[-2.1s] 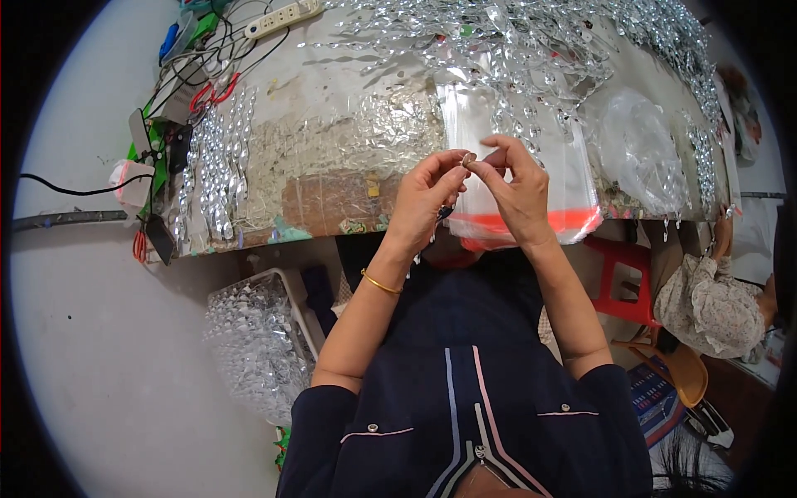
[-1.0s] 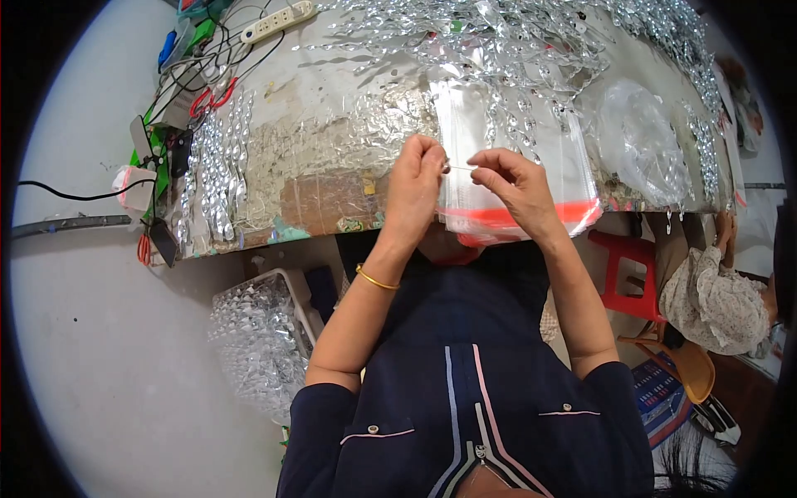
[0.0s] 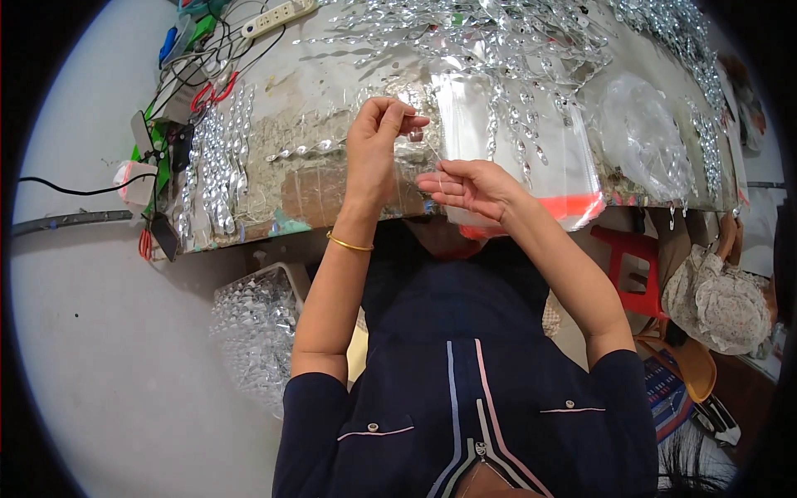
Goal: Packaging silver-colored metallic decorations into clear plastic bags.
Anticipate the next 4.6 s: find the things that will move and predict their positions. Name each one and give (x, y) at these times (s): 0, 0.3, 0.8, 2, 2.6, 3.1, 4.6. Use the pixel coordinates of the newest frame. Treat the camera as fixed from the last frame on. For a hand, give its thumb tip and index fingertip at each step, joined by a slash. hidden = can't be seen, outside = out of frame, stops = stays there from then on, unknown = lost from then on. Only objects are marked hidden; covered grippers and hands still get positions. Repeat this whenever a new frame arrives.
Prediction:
silver twisted spiral rod: (339, 147) (349, 157) (351, 159) (347, 159) (348, 157) (373, 165) (348, 168)
thin clear string: (433, 149) (427, 178) (435, 188) (457, 165) (459, 155) (474, 171) (461, 135)
left hand: (398, 109)/(408, 112) (417, 173)/(419, 175) (422, 191)/(425, 191) (450, 169)/(452, 163) (454, 158)/(453, 154) (467, 168)/(466, 164) (457, 137)/(455, 145)
right hand: (446, 160)/(435, 168) (437, 151)/(428, 155) (435, 157)/(429, 158) (466, 163)/(456, 161) (520, 132)/(513, 115) (485, 177)/(485, 171) (472, 141)/(467, 131)

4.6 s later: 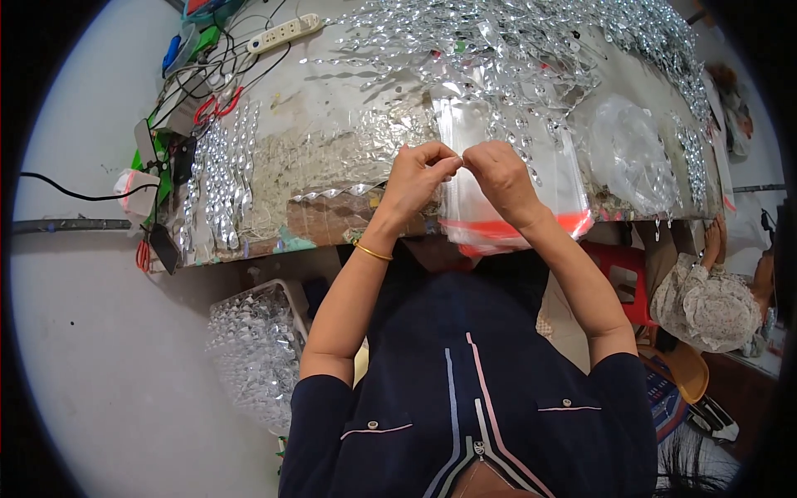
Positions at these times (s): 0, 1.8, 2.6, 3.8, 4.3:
silver twisted spiral rod: (359, 189) (360, 192) (244, 161) (266, 155) (266, 155)
silver twisted spiral rod: hidden hidden hidden (409, 213) (470, 195)
thin clear string: (462, 159) (448, 178) hidden hidden hidden
left hand: (458, 161)/(456, 168) (442, 189)/(442, 187) (250, 236)/(251, 233) (402, 129)/(403, 103) (476, 201)/(479, 183)
right hand: (472, 165)/(468, 156) (484, 198)/(486, 191) (573, 149)/(575, 142) (625, 176)/(622, 171) (631, 157)/(632, 152)

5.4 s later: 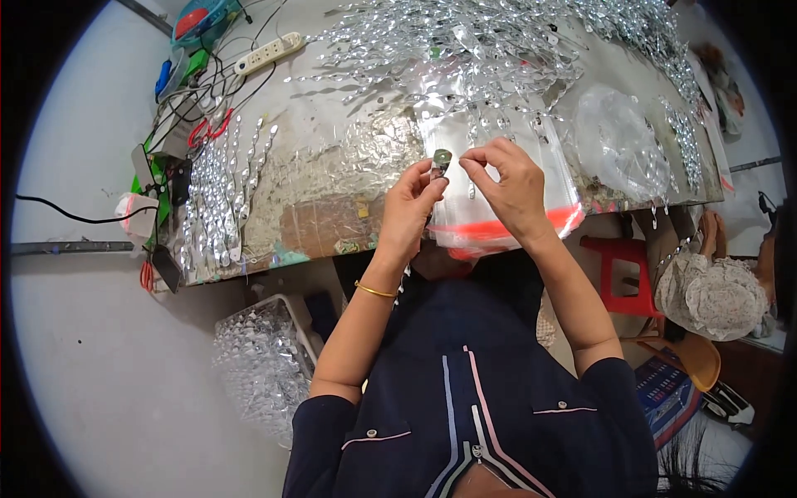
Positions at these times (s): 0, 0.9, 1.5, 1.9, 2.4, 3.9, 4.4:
silver twisted spiral rod: (423, 228) (437, 182) (440, 191) (385, 240) (357, 214) (355, 202) (355, 204)
thin clear string: (458, 159) (456, 165) (454, 170) (453, 170) (459, 175) (435, 202) (449, 184)
left hand: (444, 181)/(439, 162) (447, 189)/(441, 167) (452, 197)/(447, 174) (446, 173)/(451, 165) (423, 153)/(426, 155) (445, 230)/(446, 212) (450, 186)/(458, 163)
right hand: (470, 162)/(472, 159) (468, 168)/(471, 167) (458, 174)/(458, 166) (454, 176)/(455, 172) (495, 185)/(490, 189) (436, 183)/(432, 184) (445, 189)/(438, 189)

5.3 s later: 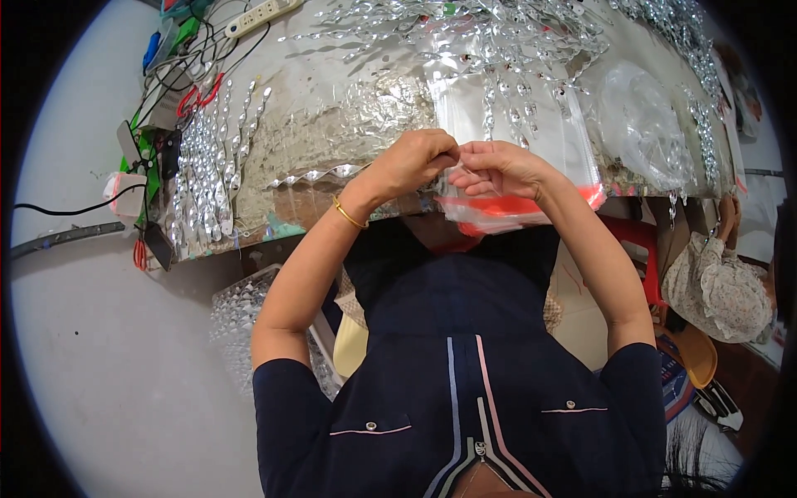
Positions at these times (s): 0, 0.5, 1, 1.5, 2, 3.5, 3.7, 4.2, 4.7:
silver twisted spiral rod: (349, 171) (354, 167) (355, 165) (365, 174) (371, 185) (356, 205) (355, 207) (341, 228) (346, 175)
thin clear string: (458, 156) (467, 153) (472, 162) (478, 138) (469, 130) (468, 129) (467, 132) (462, 150) (503, 160)
left hand: (451, 162)/(453, 156) (457, 155)/(458, 152) (463, 157)/(462, 153) (469, 144)/(469, 144) (467, 136)/(467, 138) (459, 131)/(461, 133) (459, 134)/(460, 136) (457, 143)/(458, 146) (473, 187)/(470, 189)
right hand: (466, 156)/(454, 159) (492, 147)/(481, 135) (484, 171)/(475, 173) (498, 158)/(481, 134) (477, 151)/(466, 120) (477, 129)/(465, 122) (498, 118)/(488, 107) (545, 116)/(545, 113) (511, 159)/(507, 153)

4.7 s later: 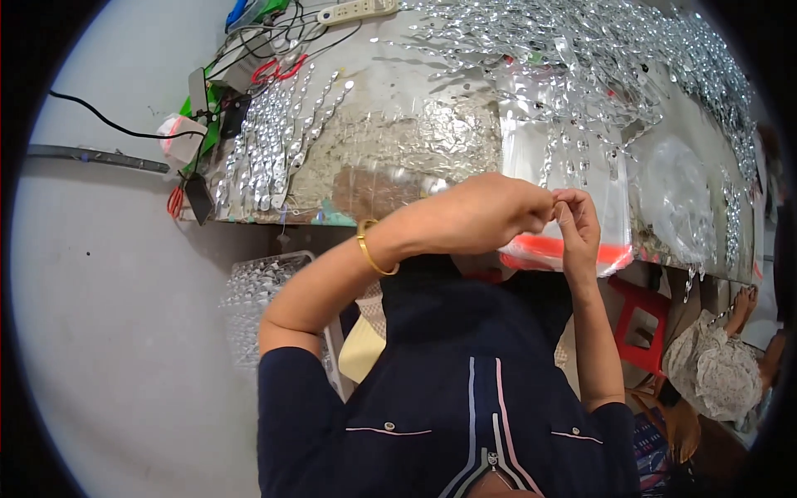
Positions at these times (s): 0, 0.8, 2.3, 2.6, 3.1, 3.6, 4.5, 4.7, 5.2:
silver twisted spiral rod: (417, 182) (331, 127) (329, 137) stops
silver twisted spiral rod: hidden hidden hidden hidden (493, 120) (479, 146) (494, 221) stops
thin clear string: hidden hidden (649, 180) (639, 212) (589, 157) (550, 144) (554, 156) stops
left hand: (526, 220)/(523, 221) (347, 172)/(353, 163) (558, 130)/(556, 120) (516, 108)/(513, 101) (502, 122)/(498, 114) (455, 102)/(459, 95) (529, 163)/(538, 160) (527, 163)/(538, 158) (532, 170)/(535, 157)
right hand: (559, 204)/(557, 198) (689, 211)/(689, 208) (659, 191)/(650, 177) (645, 216)/(638, 210) (596, 169)/(594, 161) (559, 157)/(556, 147) (564, 168)/(565, 161) stops

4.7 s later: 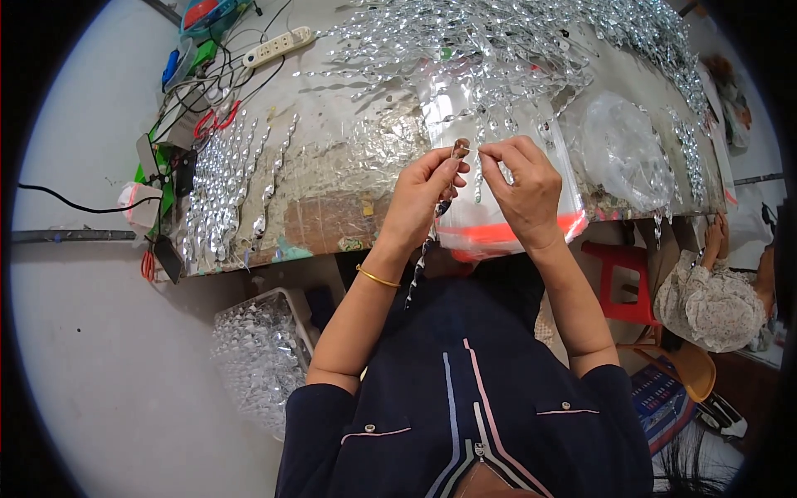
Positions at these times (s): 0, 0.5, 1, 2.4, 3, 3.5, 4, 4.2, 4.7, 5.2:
silver twisted spiral rod: (436, 222) (435, 224) (434, 227) (448, 202) (447, 168) (337, 208) (380, 186) (359, 202) stops
thin clear string: (477, 149) (474, 148) (473, 153) (474, 168) (470, 171) (462, 169) (428, 158) (430, 177) (434, 194) (431, 194)
left hand: (454, 160)/(466, 152) (460, 166)/(463, 152) (456, 167)/(455, 151) (464, 165)/(469, 168) (443, 153)/(447, 158) (416, 118)/(412, 124) (398, 123)/(404, 130) (411, 156)/(416, 161) (426, 206)/(425, 208) (421, 204)/(426, 203)
right hand: (491, 157)/(489, 150) (486, 157)/(485, 149) (484, 160)/(484, 153) (480, 171)/(478, 161) (498, 184)/(494, 175) (507, 207)/(499, 215) (452, 164)/(443, 168) (441, 168)/(432, 173) (437, 185)/(428, 191) (442, 188)/(431, 191)

